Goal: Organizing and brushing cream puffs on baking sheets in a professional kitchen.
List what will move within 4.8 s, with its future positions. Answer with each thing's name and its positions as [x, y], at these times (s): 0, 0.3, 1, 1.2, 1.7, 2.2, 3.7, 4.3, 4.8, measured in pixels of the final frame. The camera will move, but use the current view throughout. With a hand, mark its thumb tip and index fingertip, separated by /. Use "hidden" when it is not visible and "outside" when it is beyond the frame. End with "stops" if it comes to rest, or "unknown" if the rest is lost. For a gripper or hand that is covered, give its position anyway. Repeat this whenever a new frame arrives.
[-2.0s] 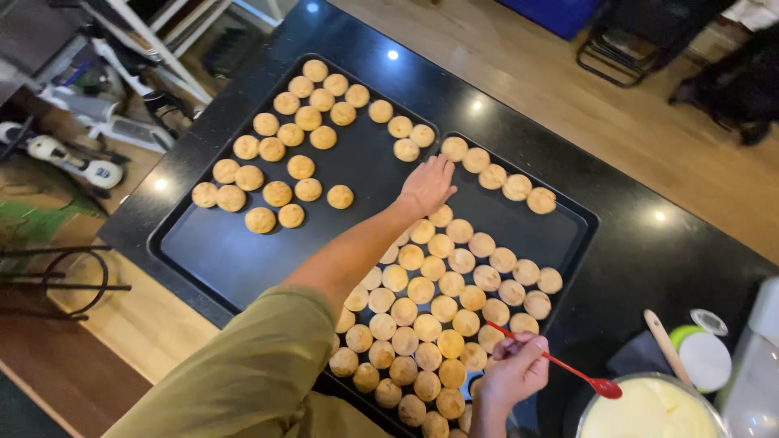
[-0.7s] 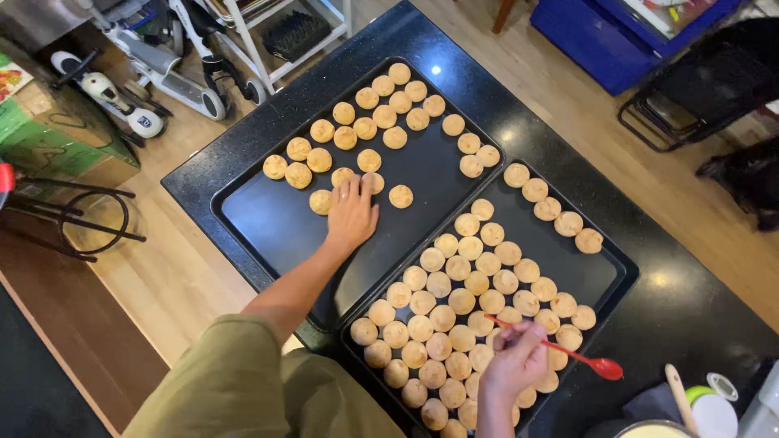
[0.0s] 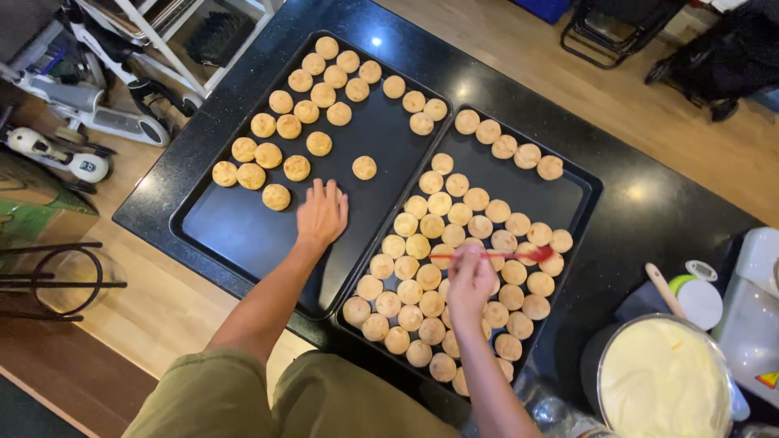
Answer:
red long-handled spoon: [497, 255] [515, 252] [528, 250] [505, 251] [523, 251] [487, 304] [524, 312] [509, 287] [517, 323]
golden cream puff: hidden [393, 247] [435, 276] [435, 280] [436, 287] [429, 267] hidden hidden hidden
golden cream puff: [373, 201] [405, 213] [455, 249] [455, 253] [455, 263] [434, 238] hidden hidden hidden
golden cream puff: [364, 167] [364, 167] [364, 167] [364, 167] [364, 167] [364, 167] hidden hidden [427, 329]
golden cream puff: [319, 144] [319, 144] [319, 144] [319, 144] [319, 144] [319, 144] hidden hidden [439, 337]
left hand: [345, 202]/[333, 188] [383, 193]/[411, 199] [441, 222]/[466, 236] [454, 237]/[462, 240] [446, 242]/[463, 251] [413, 223]/[444, 228] [352, 172]/[314, 152] [396, 177]/[392, 177] [419, 266]/[459, 268]
right hand: [477, 250]/[460, 259] [480, 225]/[456, 234] [482, 235]/[464, 249] [480, 240]/[467, 252] [483, 244]/[469, 259] [455, 280]/[443, 287] [499, 296]/[481, 305] [479, 274]/[464, 284] [468, 297]/[454, 305]

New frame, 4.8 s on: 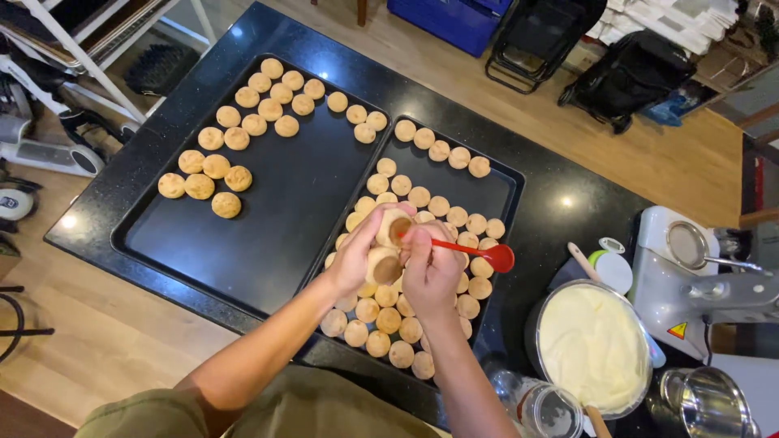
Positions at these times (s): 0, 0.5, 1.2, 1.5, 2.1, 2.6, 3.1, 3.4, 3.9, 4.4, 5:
red long-handled spoon: [460, 248] [480, 239] [459, 225] [468, 242] [445, 246] [443, 235] [506, 304] [511, 318] [476, 297] [452, 286] [447, 277]
golden cream puff: [385, 266] [402, 267] [405, 267] [401, 258] [396, 248] hidden hidden hidden hidden hidden hidden
golden cream puff: [396, 227] [411, 232] [413, 233] [409, 224] [406, 218] hidden hidden hidden hidden hidden hidden
golden cream puff: [226, 204] [226, 204] [226, 204] [226, 204] [226, 204] [226, 204] [226, 204] [226, 204] [268, 217] hidden hidden
golden cream puff: [239, 179] [239, 179] [239, 179] [239, 179] [239, 179] [239, 179] [239, 179] [239, 179] [239, 179] [256, 131] [269, 125]
golden cream puff: [200, 186] [200, 186] [200, 186] [200, 186] [200, 186] [200, 186] [200, 186] [200, 186] [251, 204] [275, 163] [284, 156]
left hand: [377, 210]/[412, 214] [392, 222]/[418, 221] [400, 222]/[421, 224] [390, 213]/[417, 217] [385, 205]/[413, 210] [400, 221]/[413, 221] [425, 286]/[419, 263] [309, 228]/[308, 217] [301, 211]/[259, 196] [304, 181]/[273, 151] [314, 174]/[280, 138]
right hand: [420, 229]/[407, 240] [442, 228]/[425, 242] [429, 225]/[422, 230] [439, 226]/[423, 232] [419, 235]/[411, 248] [410, 245]/[405, 255] [482, 291]/[466, 307] [487, 305]/[470, 321] [452, 287]/[439, 302] [431, 278]/[415, 293] [424, 267]/[410, 282]

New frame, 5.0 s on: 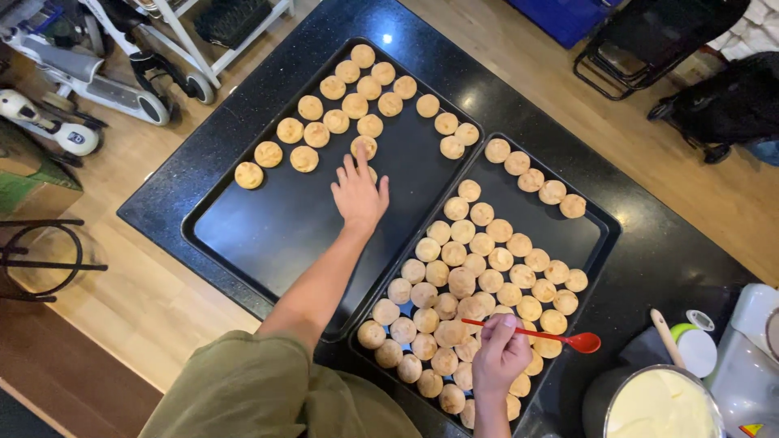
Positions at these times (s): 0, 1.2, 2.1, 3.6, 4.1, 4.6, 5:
red long-handled spoon: [533, 333] [542, 341] [507, 267] [541, 302] [537, 300] [557, 307] [561, 314]
golden cream puff: [364, 147] [426, 152] stops
golden cream puff: [369, 175] [413, 173] stops
golden cream puff: [248, 175] hidden [384, 262] [511, 289] [499, 285] hidden hidden
golden cream puff: [268, 155] [264, 157] [396, 225] [549, 262] [528, 256] hidden hidden
golden cream puff: [304, 158] [304, 158] [304, 158] [304, 158] [304, 158] [304, 158] [330, 153]
left hand: [386, 183]/[357, 143] [295, 173]/[254, 145] [362, 196]/[398, 198] [478, 211]/[508, 216] [473, 218]/[494, 223] [456, 293]/[434, 264] [323, 132]/[270, 101]
right hand: [508, 317]/[488, 328] [514, 327]/[496, 336] [465, 240]/[443, 250] [511, 276]/[492, 285] [514, 282]/[490, 287] [531, 293]/[507, 306] [533, 301]/[509, 311]

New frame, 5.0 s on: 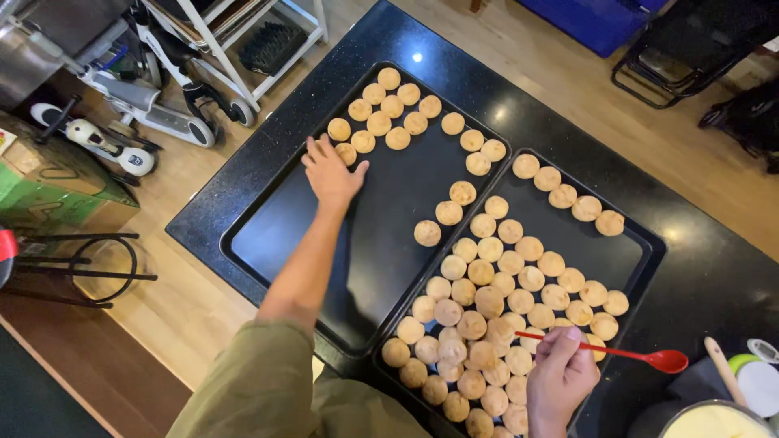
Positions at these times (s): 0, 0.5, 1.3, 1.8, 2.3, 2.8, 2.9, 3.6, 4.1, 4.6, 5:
red long-handled spoon: [604, 349] [560, 298] [523, 242] [544, 238] [565, 307] [573, 333] [586, 339] [596, 376] [513, 348] [503, 325] [530, 321]
golden cream puff: [371, 170] [391, 175] [384, 181] stops
golden cream puff: [324, 135] [324, 135] [378, 180] [433, 226] [487, 323] [504, 366] [506, 360] [515, 330] hidden hidden hidden
golden cream puff: [338, 129] [338, 129] [399, 171] [444, 201] [490, 274] [509, 311] [511, 310] [510, 279] hidden hidden hidden
left hand: [366, 161]/[321, 134] [404, 185]/[377, 160] [348, 106]/[336, 92] [422, 179]/[458, 182] [473, 249]/[505, 257] [495, 285]/[521, 294] [495, 286]/[523, 296] [490, 255]/[520, 260] [475, 264]/[488, 257] [458, 258]/[470, 256] [453, 297]/[444, 268]
right hand: [572, 332]/[546, 342] [530, 285]/[509, 302] [499, 231]/[480, 248] [511, 208]/[486, 218] [535, 287]/[514, 291] [523, 314]/[508, 322] [538, 315]/[517, 322] [584, 358]/[552, 351] [489, 322]/[481, 323] [476, 307]/[467, 311] [507, 310]/[488, 325]

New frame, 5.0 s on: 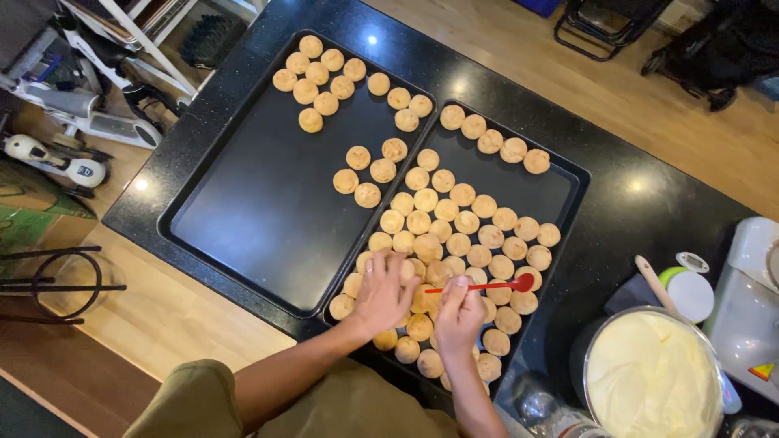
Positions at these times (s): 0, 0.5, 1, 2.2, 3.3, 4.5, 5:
red long-handled spoon: [483, 286] [526, 296] [525, 290] [534, 314] [577, 343] [579, 314] [573, 275]
golden cream puff: [310, 120] [310, 120] hidden hidden [440, 283] hidden hidden
golden cream puff: [326, 103] [326, 103] hidden [455, 273] [442, 252] hidden hidden
left hand: [412, 279]/[400, 252] [373, 176]/[349, 157] [370, 142]/[355, 129] [442, 252]/[474, 267] [425, 235]/[458, 251] [480, 273]/[474, 265] [417, 139]/[415, 104]
right hand: [460, 279]/[446, 298] [502, 289]/[486, 309] [500, 281]/[486, 300] [491, 297]/[476, 311] [529, 311]/[506, 312] [558, 293]/[532, 301] [558, 260]/[533, 266]

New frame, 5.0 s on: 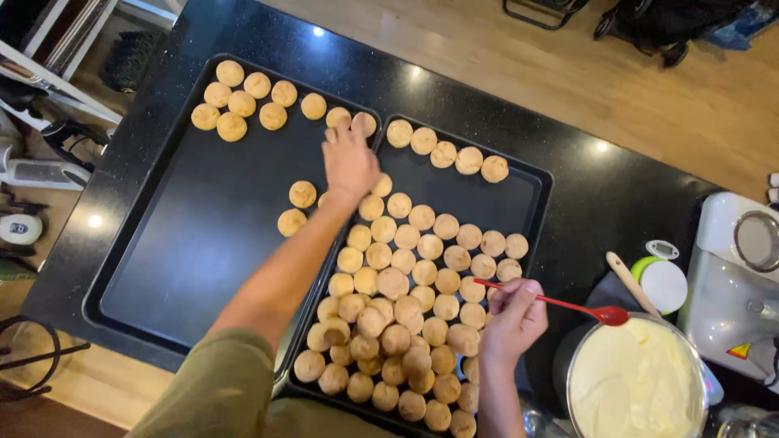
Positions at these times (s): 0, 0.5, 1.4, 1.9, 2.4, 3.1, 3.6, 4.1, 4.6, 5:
red long-handled spoon: [554, 302] [545, 280] [550, 425] [583, 393] [537, 432] outside [597, 386] [558, 387] [516, 392] [517, 357]
golden cream puff: hidden hidden outside outside [443, 428] [451, 419] [518, 382] [471, 377] [464, 381] [463, 367]
golden cream puff: [365, 124] [387, 188] [454, 385] [451, 365] [450, 343] [453, 339] hidden hidden hidden hidden
left hand: [368, 153]/[359, 115] [372, 144]/[373, 118] [431, 374]/[472, 356] [421, 346]/[461, 351] [422, 326]/[461, 325] [425, 324]/[462, 320] [453, 390]/[455, 357] [455, 327]/[478, 352] [457, 334]/[457, 341] [462, 330]/[458, 336]
right hand: [536, 286]/[510, 294] [520, 265]/[498, 278] [489, 401]/[473, 403] [532, 377]/[502, 384] [491, 423]/[469, 425] [499, 421]/[472, 418] [578, 368]/[546, 374] [526, 368]/[499, 374] [491, 363]/[471, 367] [493, 347]/[473, 354]

